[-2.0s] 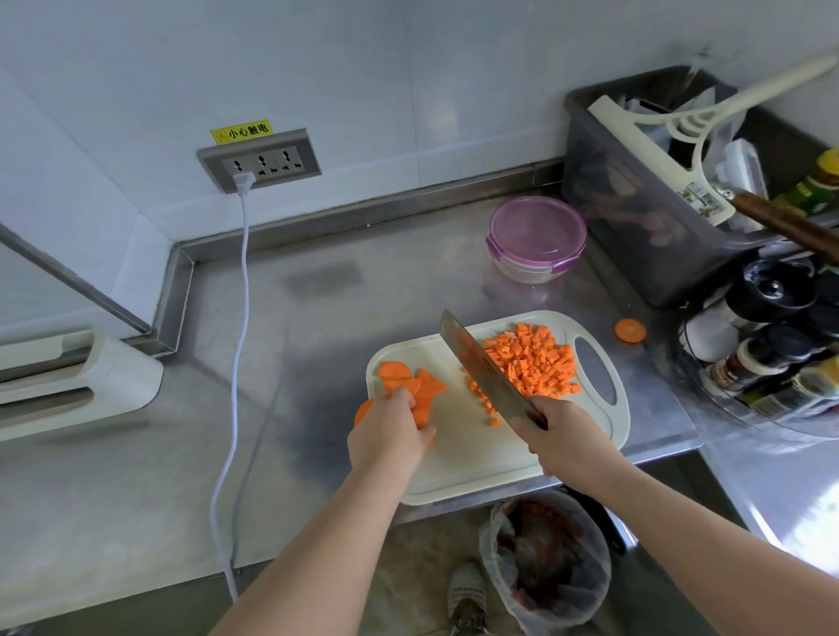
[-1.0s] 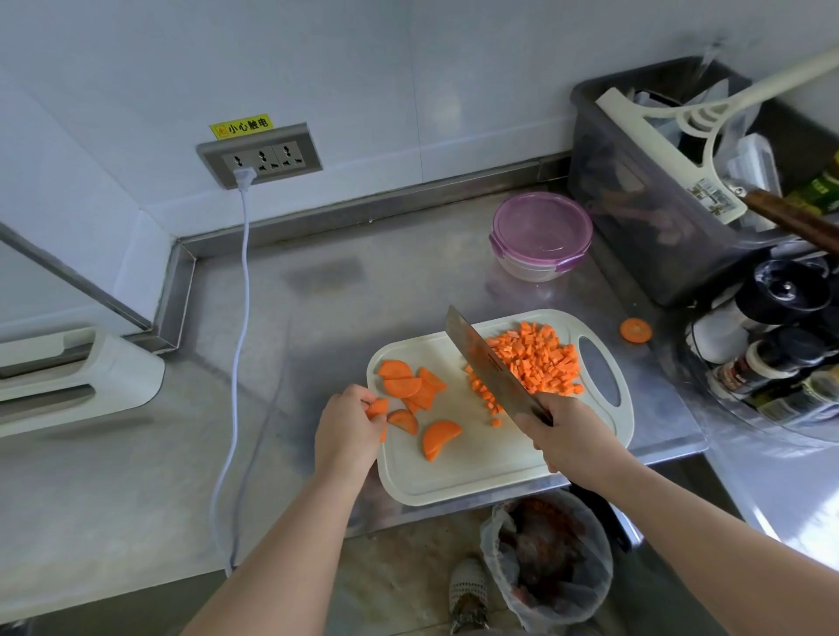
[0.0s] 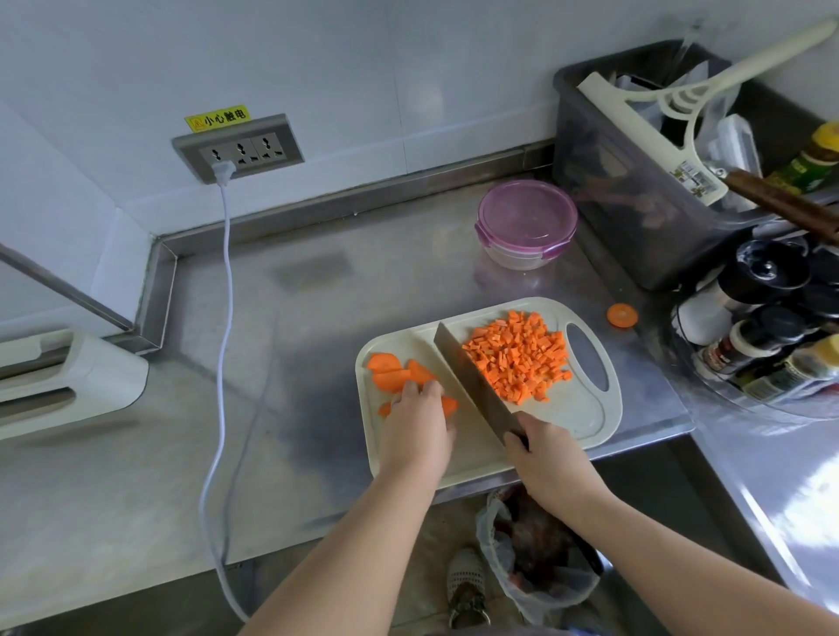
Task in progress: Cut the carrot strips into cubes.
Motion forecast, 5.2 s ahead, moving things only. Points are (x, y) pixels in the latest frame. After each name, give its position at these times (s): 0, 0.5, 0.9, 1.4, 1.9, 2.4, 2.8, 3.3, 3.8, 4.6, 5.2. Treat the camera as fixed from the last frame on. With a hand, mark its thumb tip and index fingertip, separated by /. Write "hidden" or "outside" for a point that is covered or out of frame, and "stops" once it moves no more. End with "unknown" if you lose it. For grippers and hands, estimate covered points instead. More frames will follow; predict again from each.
kitchen knife: (482, 391) (483, 388) (475, 387) (478, 389) (479, 386) (473, 394) (473, 391) (506, 370) (499, 371) (472, 392) (471, 391)
carrot slice / strips: (443, 407) (454, 400) (456, 386) (463, 392) (462, 393) (462, 395) (462, 395) (470, 395) (470, 395) (462, 394) (463, 393)
left hand: (447, 412)/(440, 385) (454, 401)/(457, 389) (447, 396)/(458, 388) (462, 392)/(453, 386) (463, 389)/(454, 385) (462, 392)/(458, 384) (460, 389)/(454, 387) (490, 326)/(508, 344) (429, 322)/(443, 298) (452, 387)/(449, 391) (457, 388)/(454, 393)
right hand: (510, 431)/(512, 448) (498, 427)/(502, 439) (487, 421)/(496, 428) (496, 431)/(499, 432) (501, 418)/(501, 422) (497, 430)/(490, 410) (497, 427)/(487, 402) (523, 392)/(520, 362) (519, 408)/(513, 392) (493, 426)/(484, 408) (499, 436)/(494, 420)

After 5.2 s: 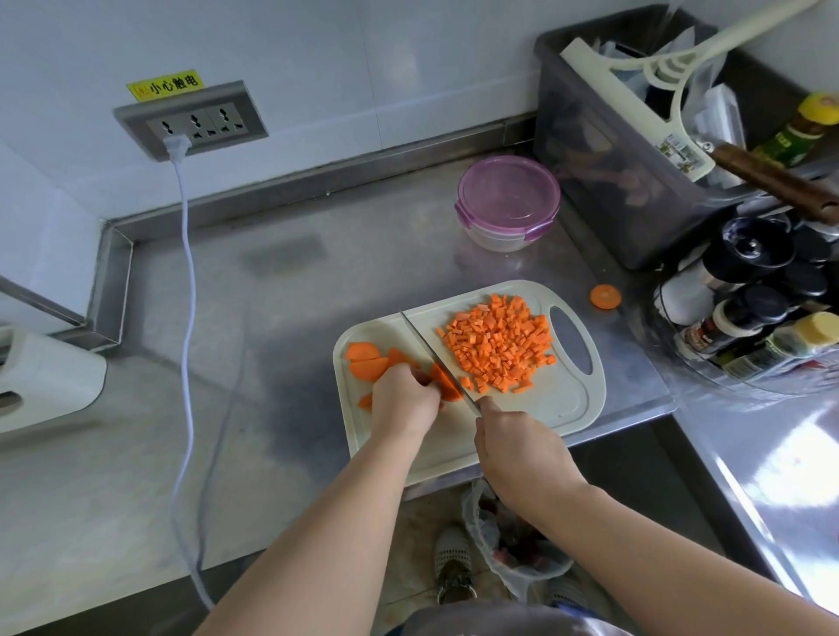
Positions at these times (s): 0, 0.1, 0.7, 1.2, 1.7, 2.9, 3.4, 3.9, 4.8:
kitchen knife: (454, 379) (453, 377) (452, 372) (448, 380) (446, 378) (441, 375) (441, 377) (453, 369) (490, 351)
right hand: (484, 425)/(478, 408) (491, 432)/(479, 405) (485, 418)/(476, 408) (482, 428)/(472, 412) (489, 437)/(475, 401) (468, 419)/(466, 416) (478, 435)/(468, 417) (477, 409)/(476, 419) (510, 390)/(521, 413)

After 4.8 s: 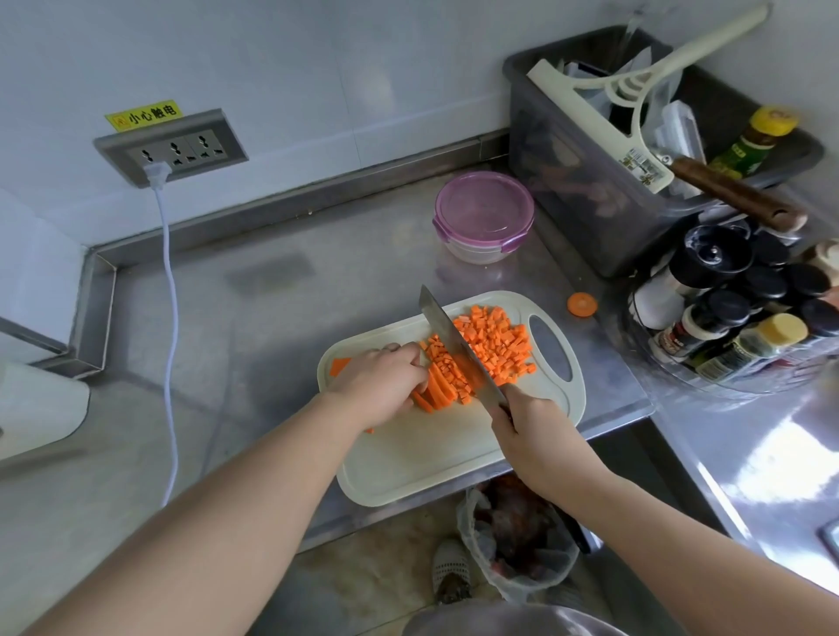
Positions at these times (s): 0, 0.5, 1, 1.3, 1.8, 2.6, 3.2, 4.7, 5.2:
kitchen knife: (469, 363) (469, 400) (476, 415) (482, 413) (476, 432) (470, 440) stops
small bunch of carrot strips: (421, 399) (437, 450) (430, 444) (427, 442) (426, 441) (429, 438) (427, 432) stops
left hand: (412, 398)/(421, 385) (447, 446)/(424, 455) (444, 445)/(418, 414) (436, 441)/(425, 431) (439, 431)/(418, 425) (433, 441)/(423, 433) (433, 427)/(428, 430) stops
right hand: (490, 401)/(501, 423) (503, 434)/(518, 458) (514, 447)/(528, 471) (520, 445)/(534, 467) (520, 465)/(524, 478) (515, 473)/(515, 476) (519, 473)/(514, 471) (529, 479)/(521, 471) (527, 474)/(522, 467)

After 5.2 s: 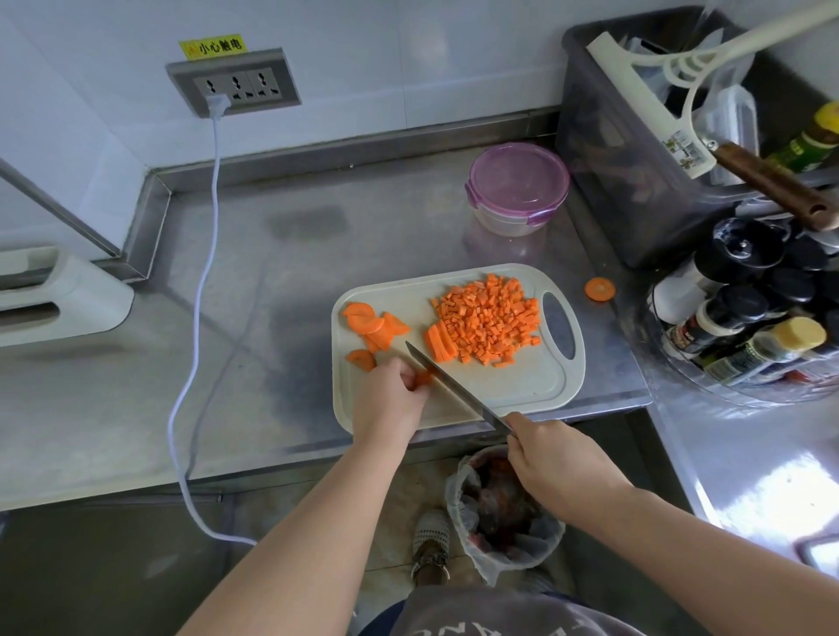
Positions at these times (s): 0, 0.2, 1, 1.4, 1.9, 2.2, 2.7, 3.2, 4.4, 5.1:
kitchen knife: (464, 395) (465, 395) (457, 400) (458, 398) (456, 405) (453, 407) (493, 399) (529, 358) (544, 335) (534, 338)
small bunch of carrot strips: (422, 379) (420, 381) (419, 384) (418, 383) (415, 387) (416, 385) (439, 375) hidden hidden hidden
left hand: (427, 378)/(422, 378) (418, 386)/(416, 378) (420, 382)/(419, 383) (424, 382)/(421, 386) (419, 381)/(415, 384) (417, 383)/(414, 385) (445, 377)/(438, 376) (418, 304)/(441, 296) (428, 349)/(454, 328) (441, 347)/(453, 329)
right hand: (508, 432)/(505, 428) (509, 440)/(504, 429) (512, 455)/(498, 432) (508, 448)/(499, 431) (507, 451)/(499, 439) (511, 460)/(498, 434) (543, 444)/(533, 433) (571, 386)/(568, 373) (580, 365)/(568, 337) (567, 370)/(558, 346)

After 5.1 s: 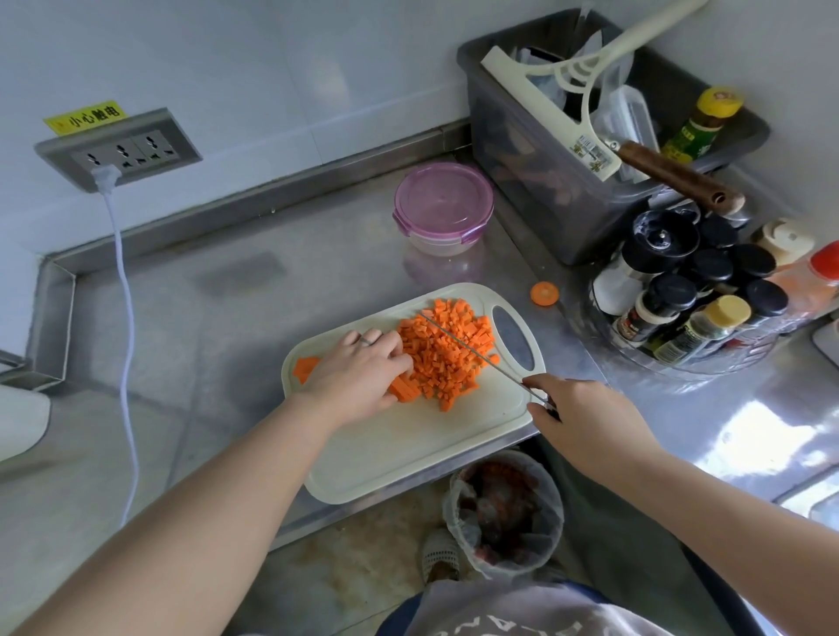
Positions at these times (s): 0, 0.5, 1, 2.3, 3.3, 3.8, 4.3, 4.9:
kitchen knife: (492, 362) (482, 366) (431, 395) (417, 395) (411, 400) (408, 396) (415, 392) (413, 389)
carrot slice / strips: (404, 387) (398, 388) (397, 413) (394, 402) (393, 403) (394, 404) (388, 408) (391, 396)
left hand: (402, 388)/(411, 365) (402, 391)/(407, 370) (402, 415)/(386, 412) (393, 403)/(385, 390) (389, 409)/(387, 400) (392, 418)/(389, 413) (394, 415)/(380, 392) (391, 395)/(385, 390)
right hand: (530, 390)/(516, 364) (519, 396)/(507, 368) (475, 424)/(482, 449) (445, 428)/(456, 449) (455, 444)/(441, 419) (445, 432)/(445, 435) (449, 427)/(450, 434) (448, 419)/(452, 433)

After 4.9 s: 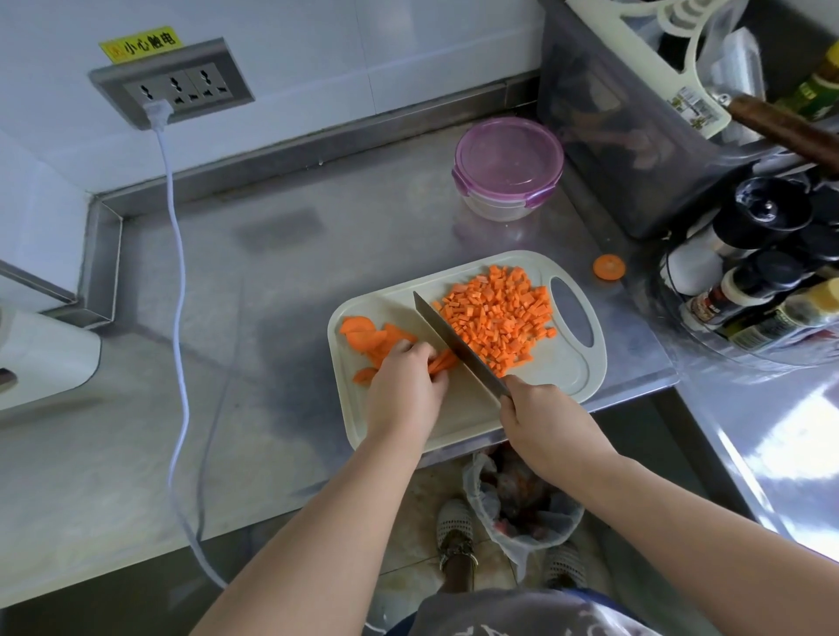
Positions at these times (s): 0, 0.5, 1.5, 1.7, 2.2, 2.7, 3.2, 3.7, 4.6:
kitchen knife: (468, 355) (471, 356) (467, 359) (465, 360) (467, 361) (466, 355) (459, 366) stops
right hand: (504, 390)/(507, 404) (506, 390)/(508, 402) (505, 401)/(504, 400) (510, 411)/(500, 395) (507, 408)/(502, 403) (505, 394)/(508, 406) (502, 414)/(495, 408) (500, 413)/(493, 405) (488, 407)/(484, 409)

